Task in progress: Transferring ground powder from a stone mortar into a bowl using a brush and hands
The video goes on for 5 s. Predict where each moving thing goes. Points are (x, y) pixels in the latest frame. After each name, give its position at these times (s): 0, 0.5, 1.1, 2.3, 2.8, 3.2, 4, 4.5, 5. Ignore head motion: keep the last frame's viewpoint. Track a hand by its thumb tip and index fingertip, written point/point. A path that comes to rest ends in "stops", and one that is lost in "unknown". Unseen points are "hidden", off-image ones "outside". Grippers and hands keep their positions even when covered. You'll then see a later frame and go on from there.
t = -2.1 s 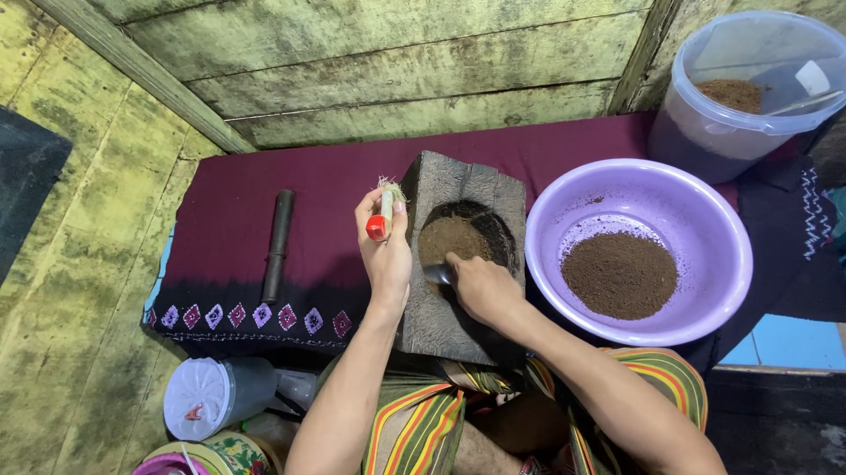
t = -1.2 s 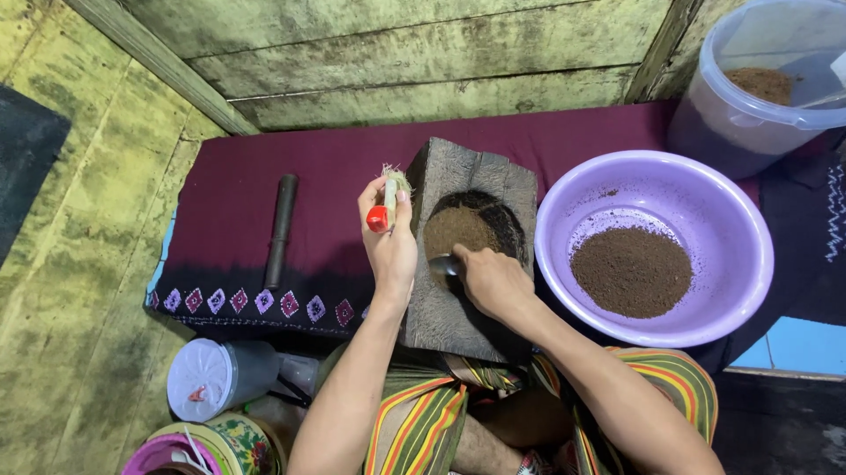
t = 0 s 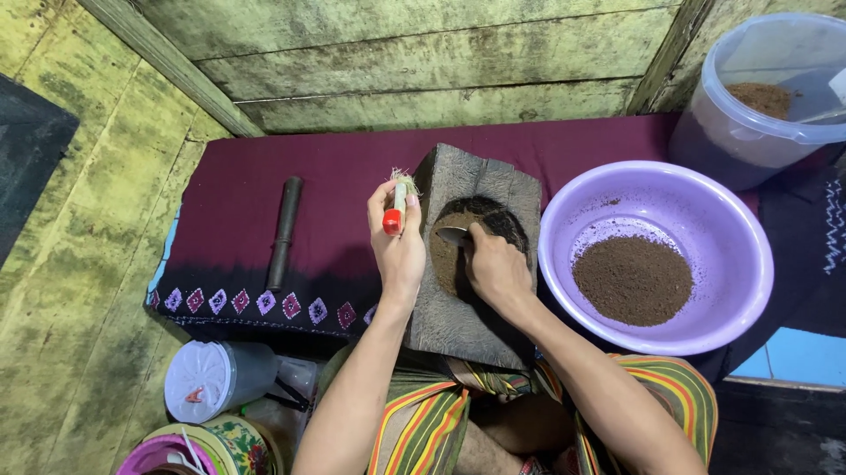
metal spoon: (457, 236) (464, 235) (459, 242) (465, 239) (468, 245) (459, 261) (464, 240) (459, 236) (448, 236)
right hand: (471, 250)/(472, 244) (488, 250)/(483, 239) (486, 257)/(477, 242) (491, 251)/(480, 236) (499, 253)/(480, 240) (495, 270)/(473, 253) (493, 241)/(474, 236) (487, 238)/(474, 230) (465, 247)/(463, 229)

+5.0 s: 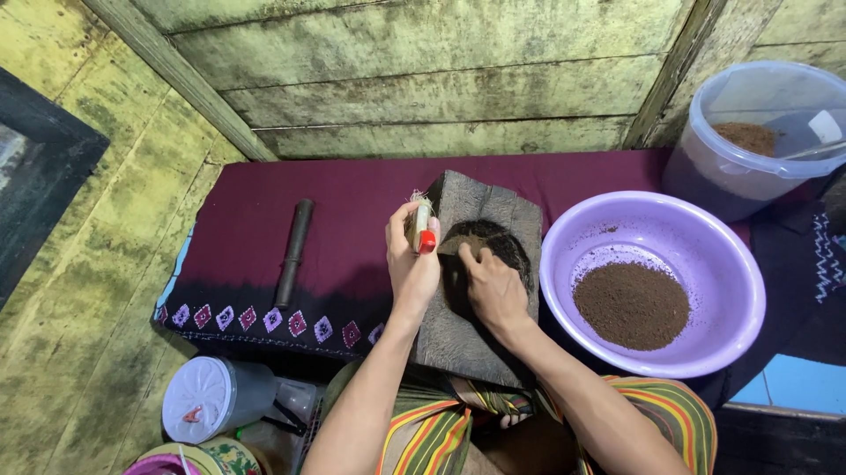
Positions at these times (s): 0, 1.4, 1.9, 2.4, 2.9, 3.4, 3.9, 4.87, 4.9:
metal spoon: (452, 256) (455, 252) (451, 256) (449, 280) (446, 252) (456, 246) (456, 263) (447, 269) (444, 275)
right hand: (468, 267)/(467, 249) (486, 261)/(469, 247) (478, 261)/(463, 254) (479, 276)/(461, 278) (479, 263)/(460, 255) (481, 258)/(475, 246) (476, 271)/(468, 258) (456, 272)/(456, 269) (453, 277)/(453, 276)

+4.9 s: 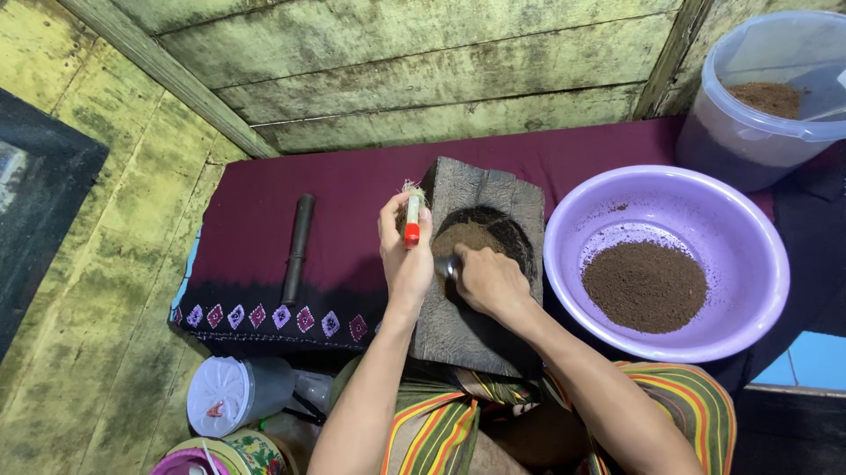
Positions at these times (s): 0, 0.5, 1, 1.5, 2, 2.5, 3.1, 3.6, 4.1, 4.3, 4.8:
metal spoon: (447, 265) (448, 270) (464, 237) (459, 268) (456, 245) (470, 246) (449, 266) (473, 236) (455, 272) (465, 276) (461, 242)
right hand: (456, 267)/(457, 265) (458, 273)/(456, 265) (477, 240)/(480, 232) (479, 265)/(467, 265) (475, 250)/(465, 248) (491, 250)/(486, 244) (465, 267)/(464, 264) (499, 252)/(491, 233) (478, 269)/(464, 267) (489, 266)/(479, 272) (482, 252)/(473, 242)

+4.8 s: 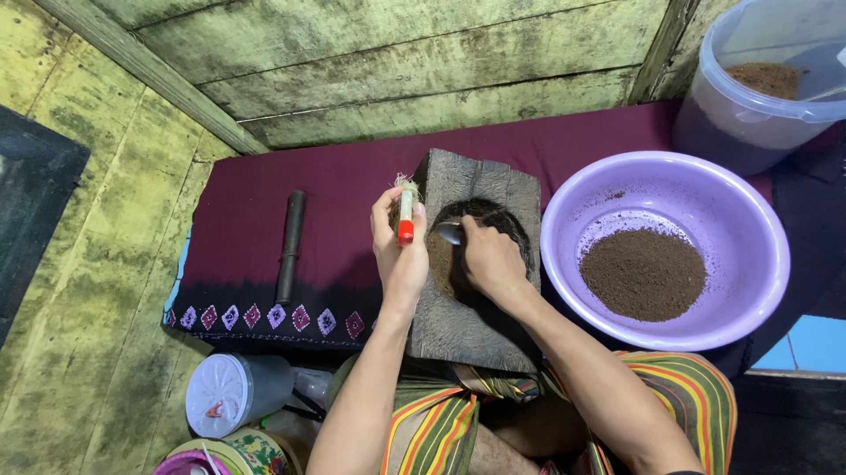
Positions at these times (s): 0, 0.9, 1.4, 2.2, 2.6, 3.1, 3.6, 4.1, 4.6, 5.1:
metal spoon: (452, 234) (460, 234) (463, 265) (463, 279) (462, 233) (447, 269) (459, 231) (457, 281) (451, 244) (481, 281)
right hand: (474, 243)/(465, 233) (490, 239)/(475, 227) (479, 267)/(469, 261) (470, 275)/(463, 281) (474, 237)/(473, 233) (459, 269)/(458, 268) (482, 239)/(476, 228) (473, 272)/(463, 281) (476, 240)/(462, 235) (500, 270)/(497, 279)

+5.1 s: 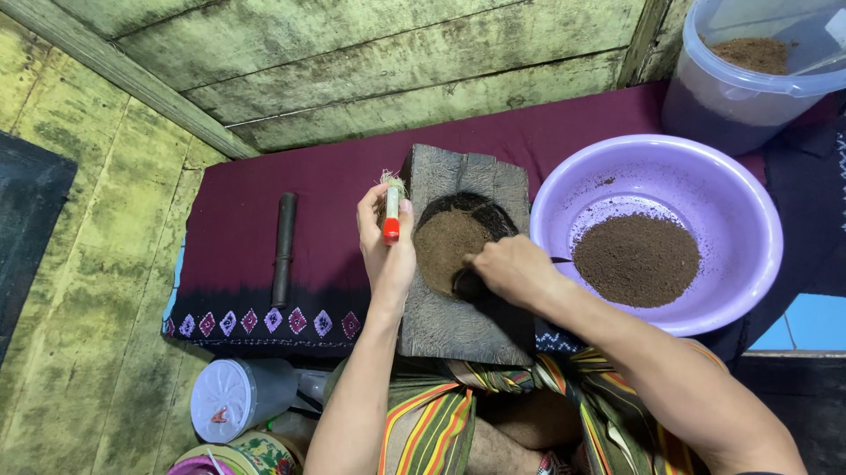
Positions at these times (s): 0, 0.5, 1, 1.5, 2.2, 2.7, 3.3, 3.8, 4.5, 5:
paintbrush with red-tipped handle: (391, 207) (394, 207) (392, 210) (362, 248) (433, 259) (466, 237) (450, 226) (483, 195) (523, 194) (532, 255)
metal spoon: (473, 274) (463, 244) (511, 267) (506, 263) (526, 242) (544, 223) (693, 228) (676, 218) (684, 218) (760, 247)
left hand: (411, 202)/(392, 186) (412, 201)/(394, 186) (409, 204)/(391, 188) (375, 219)/(363, 204) (457, 277)/(451, 251) (489, 253)/(486, 231) (473, 227)/(464, 208) (504, 205)/(501, 192) (555, 193)/(549, 185) (550, 248)/(546, 249)
right hand: (491, 263)/(489, 272) (480, 232)/(474, 232) (494, 262)/(490, 261) (499, 280)/(505, 279) (500, 266)/(497, 259) (542, 227)/(543, 219) (668, 209)/(656, 204) (681, 222)/(700, 170) (695, 217)/(704, 208) (733, 257)/(750, 258)

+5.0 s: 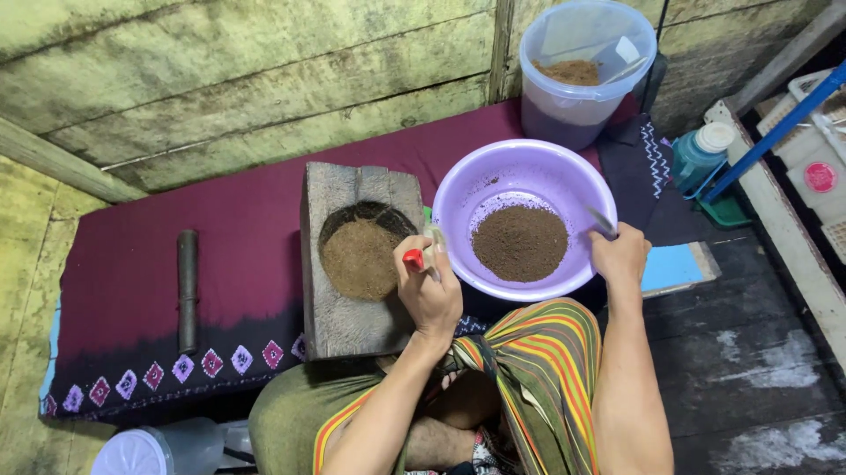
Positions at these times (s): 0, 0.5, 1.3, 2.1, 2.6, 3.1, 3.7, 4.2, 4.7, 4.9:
paintbrush with red-tipped handle: (426, 255) (460, 224) (491, 216) (549, 274) (553, 273) (552, 276) (545, 268) (542, 268) (545, 254) (523, 225)
metal spoon: (605, 226) (627, 225) (623, 228) (660, 259) (653, 264) (695, 273) (731, 309) (685, 294) (671, 298) (682, 277)
purple plastic basin: (525, 220) (546, 212) (552, 211) (544, 206) (548, 206) (543, 209) (533, 209) (531, 212) (548, 210) (550, 213)
maroon and black patterned cloth: (251, 261) (251, 261) (251, 261) (263, 247) (265, 244) (278, 239) (422, 153) (445, 151) (430, 154) (437, 156)
left hand: (440, 246)/(436, 247) (473, 220)/(470, 214) (495, 222)/(500, 205) (545, 287)/(549, 264) (549, 270)/(557, 265) (544, 273)/(556, 264) (534, 279)/(552, 263) (535, 283)/(551, 268) (555, 257)/(565, 252) (530, 232)/(537, 230)
right hand: (589, 237)/(601, 235) (610, 235)/(617, 240) (608, 238)/(614, 243) (658, 267)/(664, 265) (661, 265)/(658, 256) (680, 261)/(712, 270) (727, 308)/(729, 316) (682, 281)/(687, 289) (664, 290)/(665, 299) (659, 271)/(669, 275)

